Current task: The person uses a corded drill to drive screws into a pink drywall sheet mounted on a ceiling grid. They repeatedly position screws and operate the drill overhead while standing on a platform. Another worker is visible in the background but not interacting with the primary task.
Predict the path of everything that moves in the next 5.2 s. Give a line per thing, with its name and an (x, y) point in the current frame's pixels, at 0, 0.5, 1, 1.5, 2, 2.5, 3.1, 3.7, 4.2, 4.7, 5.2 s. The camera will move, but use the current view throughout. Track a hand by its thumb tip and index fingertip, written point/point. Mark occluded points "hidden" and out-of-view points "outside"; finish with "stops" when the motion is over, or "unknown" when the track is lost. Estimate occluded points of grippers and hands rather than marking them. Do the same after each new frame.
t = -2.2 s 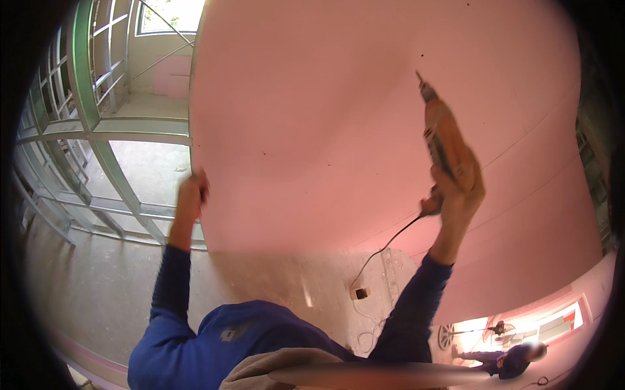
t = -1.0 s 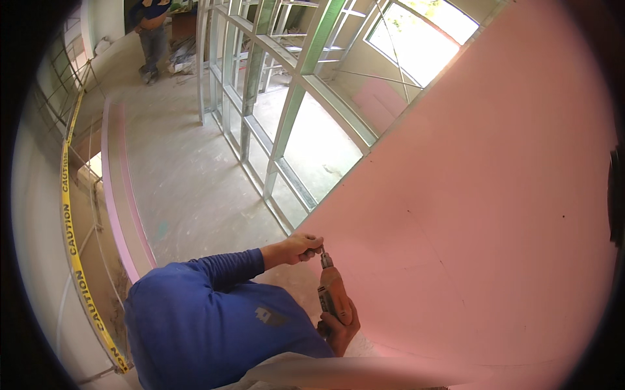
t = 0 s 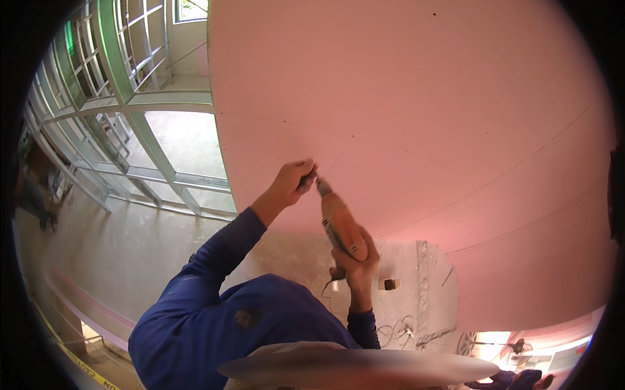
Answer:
orange corded drill: (341, 224) (401, 161) (401, 159) (405, 158) (408, 160) (411, 163) stops
black drywall screw: (315, 174) (391, 85) (392, 81) (392, 81) (389, 80) (390, 81) stops
handful of black screws: (305, 180) (378, 104) (378, 102) (368, 112) (315, 119) (315, 123) (316, 124) (317, 125) stops
left hand: (311, 159)/(314, 170) (391, 85)/(395, 95) (393, 83)/(397, 92) (379, 92)/(384, 102) (326, 97)/(331, 107) (329, 100)/(335, 109) (330, 102)/(336, 113) (332, 103)/(337, 114) stops
right hand: (337, 250)/(355, 226) (384, 188)/(412, 172) (382, 183)/(411, 169) (386, 179)/(418, 163) (388, 182)/(424, 164) (390, 189)/(428, 169) (393, 189)/(431, 165) stops

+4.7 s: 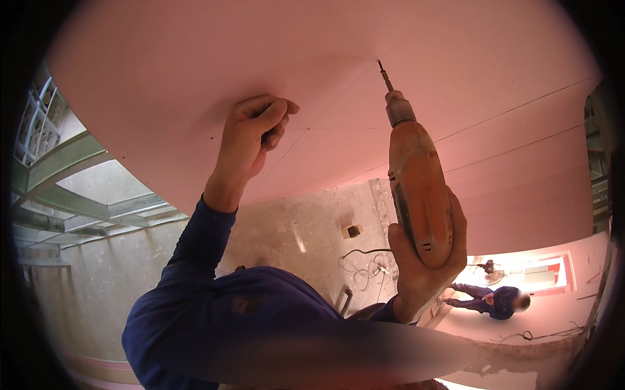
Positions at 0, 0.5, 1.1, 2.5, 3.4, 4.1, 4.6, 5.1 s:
orange corded drill: (420, 188) (416, 190) (413, 183) (405, 155) (256, 254) (217, 276) (180, 292) (192, 290)
black drywall screw: hidden hidden hidden hidden hidden (164, 265) (134, 268) (136, 257)
handful of black screws: (266, 137) (266, 138) (267, 141) hidden hidden hidden hidden (119, 248)
left hand: (284, 98)/(293, 112) (281, 103)/(292, 114) (283, 104)/(294, 117) (219, 200)/(227, 202) (185, 261)/(189, 262) (160, 266)/(165, 265) (132, 271)/(137, 272) (132, 262)/(136, 257)
right hand: (398, 235)/(444, 189) (395, 234)/(444, 190) (392, 225)/(441, 183) (390, 184)/(428, 146) (266, 278)/(271, 246) (238, 298)/(227, 264) (201, 316)/(189, 283) (211, 318)/(204, 283)

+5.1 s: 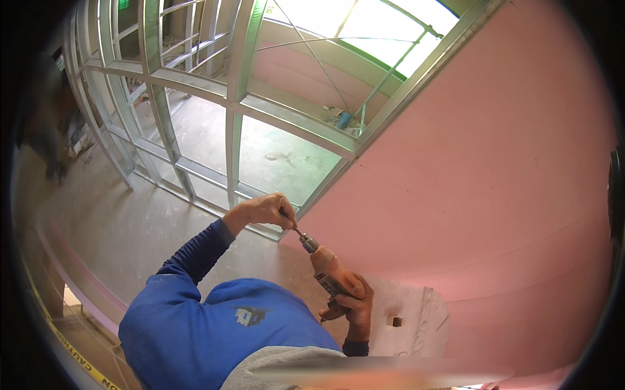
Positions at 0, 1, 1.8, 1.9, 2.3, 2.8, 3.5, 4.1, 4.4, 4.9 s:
orange corded drill: (335, 272) (344, 281) (354, 266) (357, 262) (383, 227) (397, 204) (396, 201) (399, 200) stops
black drywall screw: (295, 228) (310, 225) (342, 195) (348, 187) (390, 139) (402, 122) stops
handful of black screws: (283, 213) (300, 205) (343, 178) (348, 174) (371, 160) (383, 140) (380, 138) hidden hidden hidden
left hand: (288, 229)/(292, 228) (304, 223)/(308, 223) (345, 187)/(342, 190) (351, 179)/(350, 186) (389, 140)/(396, 151) (401, 121)/(406, 131) (399, 119)/(406, 129) (382, 124)/(385, 121) (387, 125)/(387, 124) (389, 128)/(387, 127)
right hand: (338, 298)/(344, 272) (338, 305)/(359, 279) (341, 292)/(363, 268) (341, 287)/(366, 264) (361, 247)/(396, 235) (376, 223)/(410, 213) (373, 219)/(408, 209) (378, 216)/(413, 206) stops

